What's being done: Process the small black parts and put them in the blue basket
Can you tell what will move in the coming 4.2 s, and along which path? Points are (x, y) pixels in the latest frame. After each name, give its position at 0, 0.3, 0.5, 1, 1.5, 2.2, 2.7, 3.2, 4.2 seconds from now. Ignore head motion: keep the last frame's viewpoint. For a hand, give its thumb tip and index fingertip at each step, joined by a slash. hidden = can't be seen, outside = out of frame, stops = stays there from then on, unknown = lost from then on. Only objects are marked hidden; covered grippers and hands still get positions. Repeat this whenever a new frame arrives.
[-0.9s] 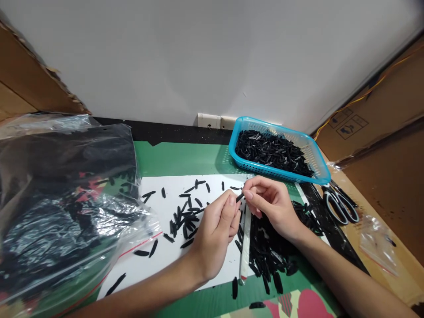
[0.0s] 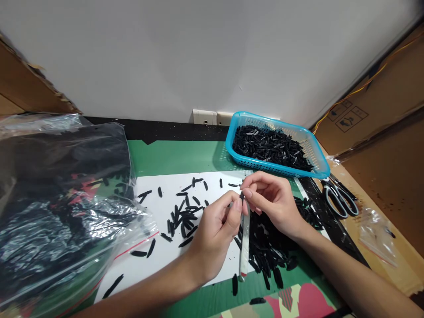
small black strip part: (240, 196) (239, 191) (240, 192) (240, 194) (242, 197) (247, 200) (249, 203) (247, 200) (249, 203)
left hand: (243, 198)/(244, 217) (240, 195)/(237, 216) (240, 197)/(233, 218) (241, 198)/(235, 219) (242, 202)/(237, 221) (245, 205)/(241, 224) (247, 210)/(240, 228) stops
right hand: (243, 192)/(243, 192) (249, 196)/(242, 195) (248, 199)/(240, 200) (248, 202)/(242, 206) (247, 200)/(252, 214) (250, 201)/(258, 217) (251, 209)/(258, 220) (248, 205)/(250, 213) (254, 211)/(260, 220)

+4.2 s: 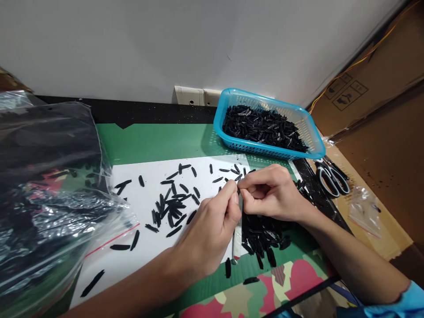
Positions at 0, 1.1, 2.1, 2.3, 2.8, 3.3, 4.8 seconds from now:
flat white stick tool: (237, 228) (237, 228) (237, 228) (237, 228) (238, 225) (260, 163) (237, 185)
small black strip part: (238, 189) (235, 187) (234, 186) (231, 184) (230, 182) (223, 179) (213, 208)
left hand: (239, 194)/(232, 213) (232, 188)/(226, 211) (225, 190)/(234, 207) (223, 188)/(230, 204) (225, 185)/(234, 199) (222, 179)/(221, 202) (202, 173)/(223, 171)
right hand: (244, 197)/(250, 206) (237, 194)/(243, 192) (236, 194)/(238, 188) (240, 203)/(242, 196) (241, 215)/(236, 211) (262, 179)/(265, 170) (244, 183)/(243, 182)

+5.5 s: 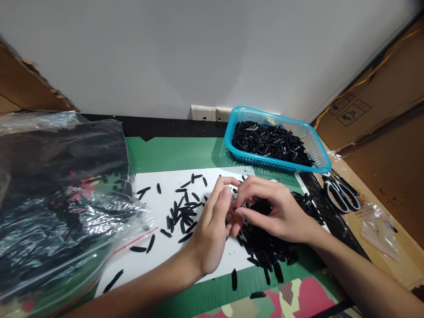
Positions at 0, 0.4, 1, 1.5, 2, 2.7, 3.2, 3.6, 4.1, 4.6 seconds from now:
small black strip part: (233, 212) (241, 191) (238, 196) (245, 201) (246, 202) (243, 206) (230, 218) (240, 192) (236, 193) (235, 196)
left hand: (230, 185)/(242, 192) (241, 194)/(239, 211) (234, 191)/(235, 207) (241, 198)/(246, 209) (243, 201)/(248, 211) (222, 184)/(241, 189) (228, 186)/(243, 191) (237, 193)/(238, 209) (232, 191)/(238, 206) (229, 193)/(231, 210)
right hand: (238, 211)/(238, 213) (242, 192)/(245, 194) (242, 201)/(243, 203) (245, 200)/(253, 214) (247, 203)/(256, 214) (246, 206)/(259, 215) (235, 215)/(236, 218) (245, 193)/(244, 191) (242, 194)/(241, 195) (238, 198)/(238, 201)

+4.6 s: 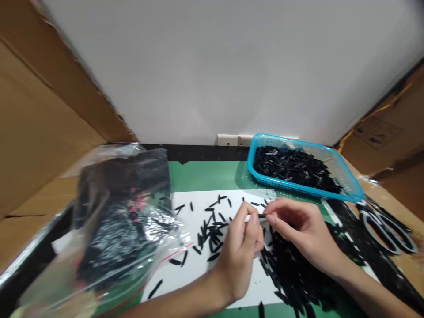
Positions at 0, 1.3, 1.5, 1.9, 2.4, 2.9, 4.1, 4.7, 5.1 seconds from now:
small black strip part: (262, 216) (269, 214) (271, 214) (273, 208) (272, 212) (272, 212) (249, 233) (263, 219) (261, 217)
left hand: (256, 212)/(258, 229) (267, 213)/(265, 229) (269, 215)/(267, 231) (270, 212)/(267, 229) (273, 216)/(275, 232) (267, 213)/(271, 229) (260, 245)/(260, 231) (257, 213)/(258, 232) (256, 212)/(255, 232)
right hand: (265, 218)/(265, 221) (277, 218)/(271, 220) (279, 215)/(274, 220) (280, 208)/(279, 217) (277, 207)/(281, 225) (278, 206)/(279, 223) (250, 231)/(250, 235) (265, 222)/(265, 220) (271, 221)/(267, 220)

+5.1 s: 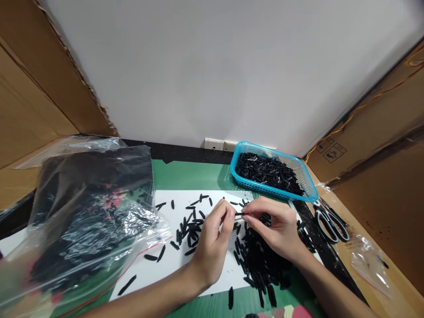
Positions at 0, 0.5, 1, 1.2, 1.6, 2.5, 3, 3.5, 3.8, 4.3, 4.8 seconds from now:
flat white stick tool: (239, 221) (239, 221) (242, 217) (243, 215) (245, 212) (274, 191) (271, 188) (275, 195) (277, 196) (289, 219) (290, 219)
left hand: (234, 209)/(232, 227) (234, 210)/(238, 221) (237, 210)/(240, 228) (237, 209)/(239, 231) (236, 206)/(236, 228) (233, 206)/(240, 225) (237, 209)/(249, 221) (238, 212)/(250, 222) (235, 210)/(248, 216) stops
right hand: (246, 217)/(243, 216) (246, 216)/(243, 215) (246, 212)/(244, 214) (245, 210)/(244, 214) (249, 206)/(248, 207) (274, 185)/(273, 185) (266, 191)/(264, 189) (260, 202)/(261, 195) (263, 196)/(259, 194) (255, 214)/(259, 212) (253, 216)/(259, 215)

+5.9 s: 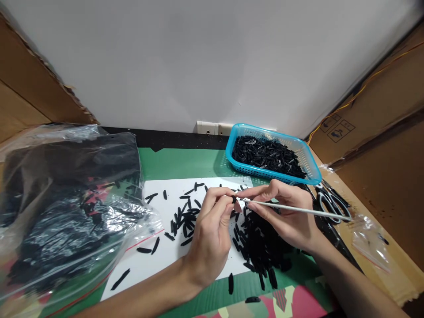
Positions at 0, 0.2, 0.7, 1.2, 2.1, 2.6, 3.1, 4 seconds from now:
flat white stick tool: (290, 208) (290, 220) (264, 240) (292, 205) (284, 211) (281, 231) (270, 213) (241, 229)
small black strip part: (234, 199) (233, 199) (232, 194) (234, 199) (231, 197) (231, 195) (228, 191) (238, 199)
left hand: (228, 205)/(239, 215) (227, 204)/(238, 213) (230, 200)/(239, 208) (232, 204)/(245, 217) (227, 201)/(237, 214) (229, 198)/(235, 211) (227, 196)/(237, 210) (233, 199)/(237, 222)
right hand: (250, 208)/(261, 210) (248, 211)/(260, 214) (246, 210)/(242, 217) (256, 190)/(266, 193) (248, 209)/(251, 209) (245, 210)/(245, 216) (253, 191)/(249, 192) (244, 201)/(240, 197)

